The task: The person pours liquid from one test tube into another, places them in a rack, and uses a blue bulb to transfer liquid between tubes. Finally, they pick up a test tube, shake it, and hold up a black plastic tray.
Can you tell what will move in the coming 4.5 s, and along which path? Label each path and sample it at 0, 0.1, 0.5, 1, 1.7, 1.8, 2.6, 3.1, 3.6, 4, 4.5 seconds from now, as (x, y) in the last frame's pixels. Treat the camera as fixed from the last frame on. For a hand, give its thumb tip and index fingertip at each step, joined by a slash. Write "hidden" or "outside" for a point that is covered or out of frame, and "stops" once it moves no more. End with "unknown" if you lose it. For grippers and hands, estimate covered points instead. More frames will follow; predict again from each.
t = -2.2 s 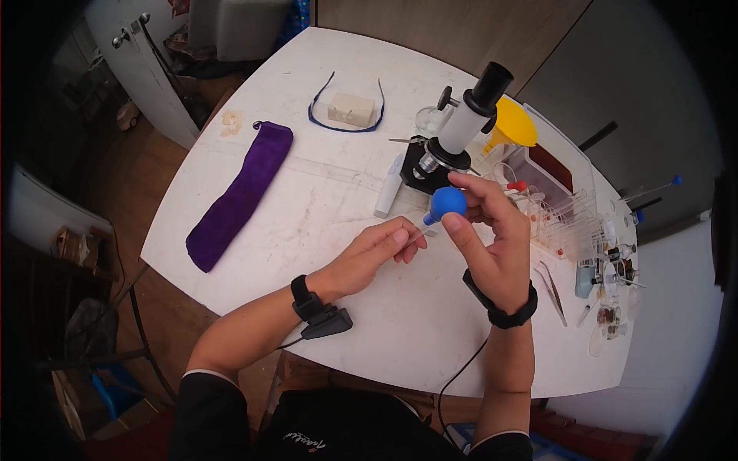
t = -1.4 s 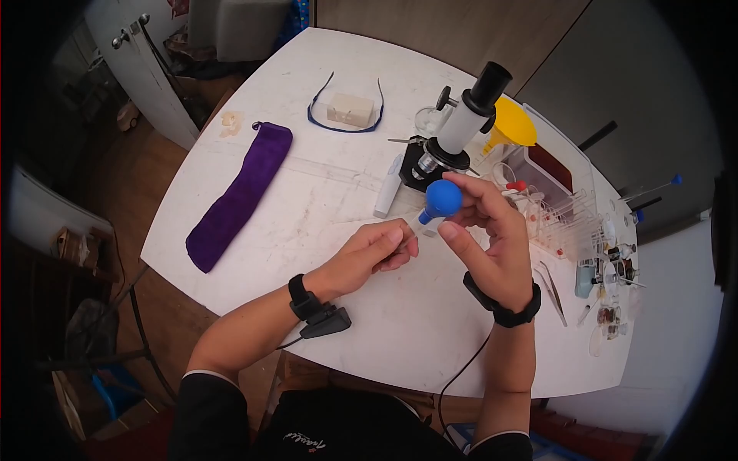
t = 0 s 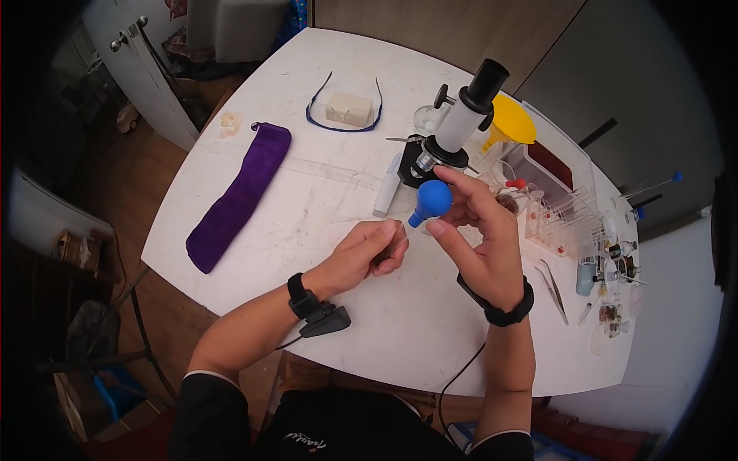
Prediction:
blue rubber bulb: (432, 201) (433, 201) (442, 211) (444, 219) (446, 218) (446, 216) (455, 222) (458, 223) (463, 223) (465, 219) (455, 224)
glass test tube with red liquid: (399, 236) (400, 237) (405, 242) (404, 246) (406, 246) (406, 245) (411, 249) (413, 250) hidden hidden hidden
left hand: (391, 216)/(394, 258) (392, 217)/(393, 258) (398, 223)/(402, 255) (401, 231)/(400, 261) (402, 230)/(406, 259) (403, 230)/(407, 256) (407, 242)/(412, 256) (408, 245)/(415, 254) (411, 249)/(414, 252) (409, 248)/(411, 249) (408, 245)/(409, 245)
right hand: (431, 225)/(440, 172) (431, 224)/(440, 174) (430, 227)/(447, 193) (423, 245)/(434, 196) (437, 236)/(439, 198) (439, 232)/(443, 197) (432, 231)/(455, 220) (437, 223)/(460, 228) (441, 220)/(466, 230) (450, 224)/(465, 216) (452, 244)/(459, 205)

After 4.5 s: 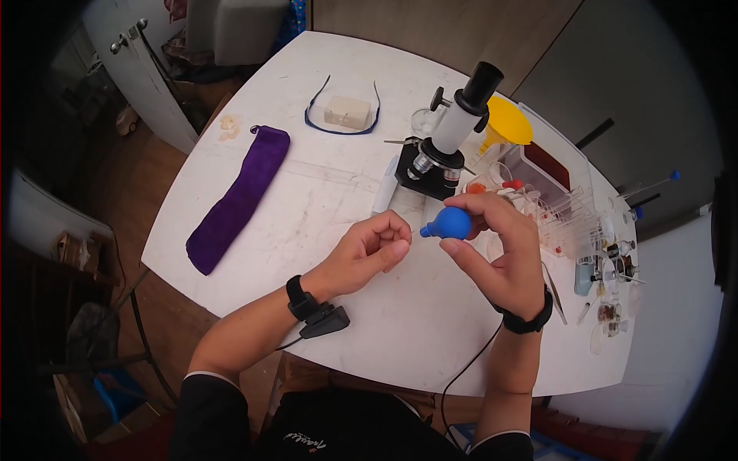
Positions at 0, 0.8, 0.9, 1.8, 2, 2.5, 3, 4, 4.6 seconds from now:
left hand: (405, 245)/(407, 246) (407, 247)/(408, 250) (406, 245)/(407, 250) (401, 235)/(402, 262) (402, 235)/(403, 262) (403, 236)/(404, 260) (401, 233)/(412, 260) stops
right hand: (448, 244)/(455, 205) (443, 232)/(450, 214) (442, 230)/(449, 212) (449, 241)/(445, 198) (446, 242)/(446, 202) (446, 241)/(449, 206) (443, 243)/(447, 201) (433, 245)/(455, 221) (432, 239)/(460, 229)

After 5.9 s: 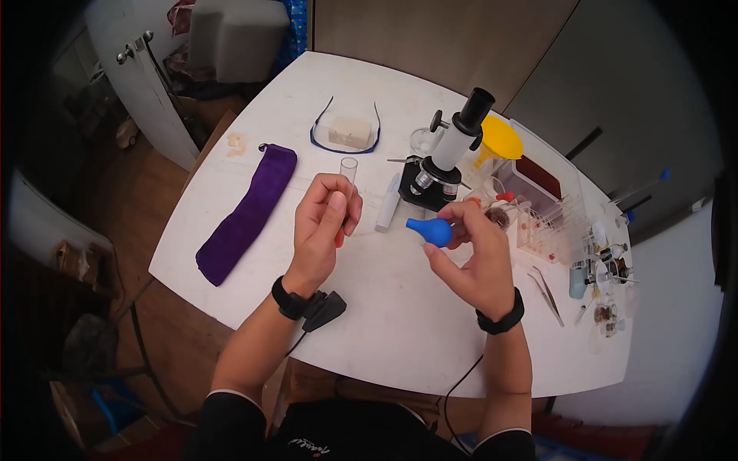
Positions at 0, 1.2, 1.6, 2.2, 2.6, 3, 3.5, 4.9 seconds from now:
blue rubber bulb: (434, 232) (327, 177) (336, 163) (334, 168) stops
glass test tube with red liquid: (344, 196) (314, 190) (310, 187) (303, 191) (305, 192) (312, 194) (390, 235) (564, 281)
left hand: (338, 190)/(352, 195) (308, 183)/(322, 183) (303, 180)/(319, 180) (291, 174)/(308, 175) (292, 173)/(310, 176) (299, 173)/(318, 173) (389, 222)/(398, 215) (382, 241)/(388, 240)
right hand: (435, 243)/(446, 214) (330, 184)/(340, 168) (344, 169)/(339, 157) (343, 177)/(340, 164) (343, 177)/(341, 153) (335, 182)/(336, 165) (405, 254)/(408, 232) (551, 295)/(548, 291)

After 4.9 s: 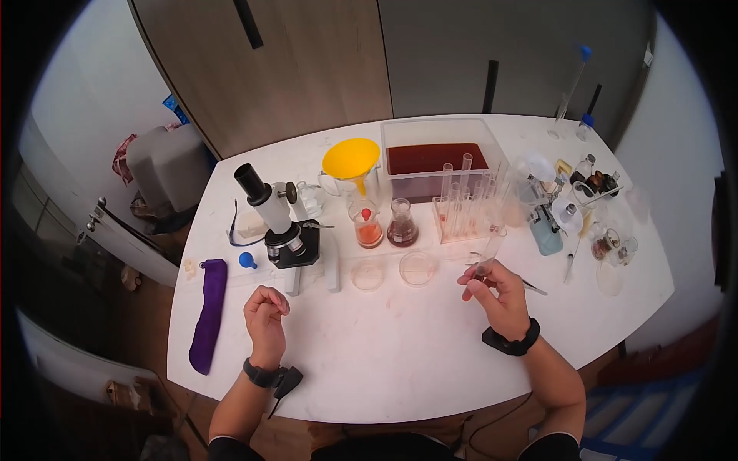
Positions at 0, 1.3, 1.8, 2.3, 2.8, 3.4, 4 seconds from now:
glass test tube with red liquid: (485, 259) (473, 251) (485, 253) (503, 246) (490, 250) stops
left hand: (274, 307)/(274, 304) (267, 293)/(265, 289) (259, 281)/(265, 285) (256, 276)/(266, 285) (256, 275)/(265, 283) (262, 285)/(266, 284) (266, 292)/(265, 286)
right hand: (472, 284)/(470, 280) (473, 251)/(467, 246) (484, 250)/(480, 234) (501, 244)/(500, 231) (485, 252)/(487, 243) (487, 251)/(491, 244) (494, 247)/(494, 239)

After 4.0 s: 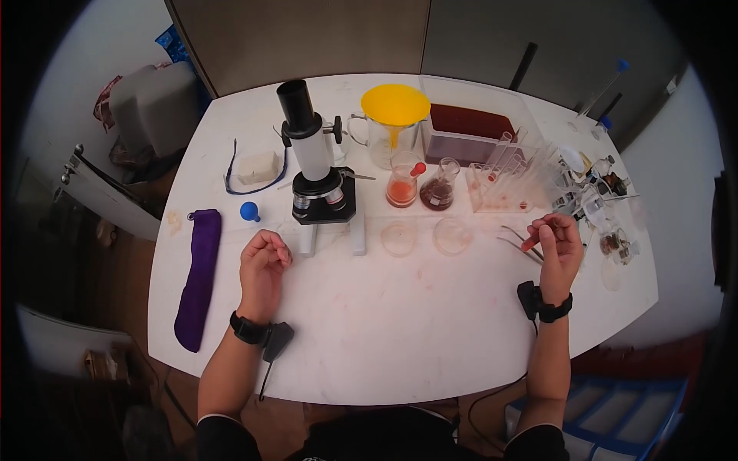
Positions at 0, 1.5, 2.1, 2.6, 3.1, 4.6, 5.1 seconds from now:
glass test tube with red liquid: (543, 228) (580, 218) (567, 219) (570, 220) (579, 229) (564, 236) (558, 241)
left hand: (277, 253)/(278, 246) (270, 258)/(267, 249) (261, 238)/(274, 251) (262, 238)/(273, 250) (265, 241)/(276, 251) (278, 242)/(287, 257) (276, 242)/(284, 266)
right hand: (544, 227)/(543, 219) (583, 218)/(579, 203) (570, 223)/(563, 212) (574, 225)/(558, 232) (588, 227)/(565, 245) (573, 224)/(554, 234) (569, 226)/(551, 244)

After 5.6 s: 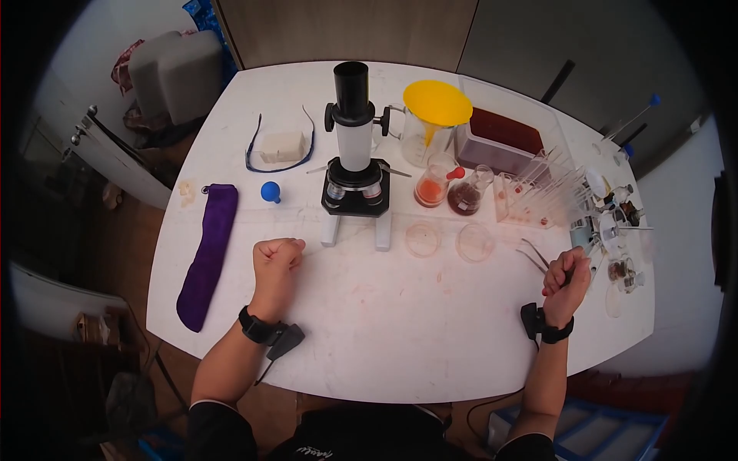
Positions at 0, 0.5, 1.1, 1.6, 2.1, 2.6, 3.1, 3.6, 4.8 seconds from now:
glass test tube with red liquid: (575, 263) (573, 264) (567, 260) (563, 259) (558, 258) (513, 267) (449, 265) (427, 247) (428, 256)
left hand: (301, 241)/(284, 269) (292, 251)/(274, 271) (297, 254)/(277, 273) (299, 257)/(279, 274) (305, 254)/(284, 279) (378, 263)/(377, 266) (435, 306)/(441, 272) (421, 287)/(426, 277) (430, 291)/(435, 268)
right hand: (590, 253)/(568, 267) (591, 254)/(567, 268) (591, 252)/(570, 244) (576, 250)/(566, 235) (570, 253)/(562, 241) (511, 263)/(513, 254) (444, 286)/(450, 270) (426, 274)/(421, 253) (432, 300)/(428, 265)

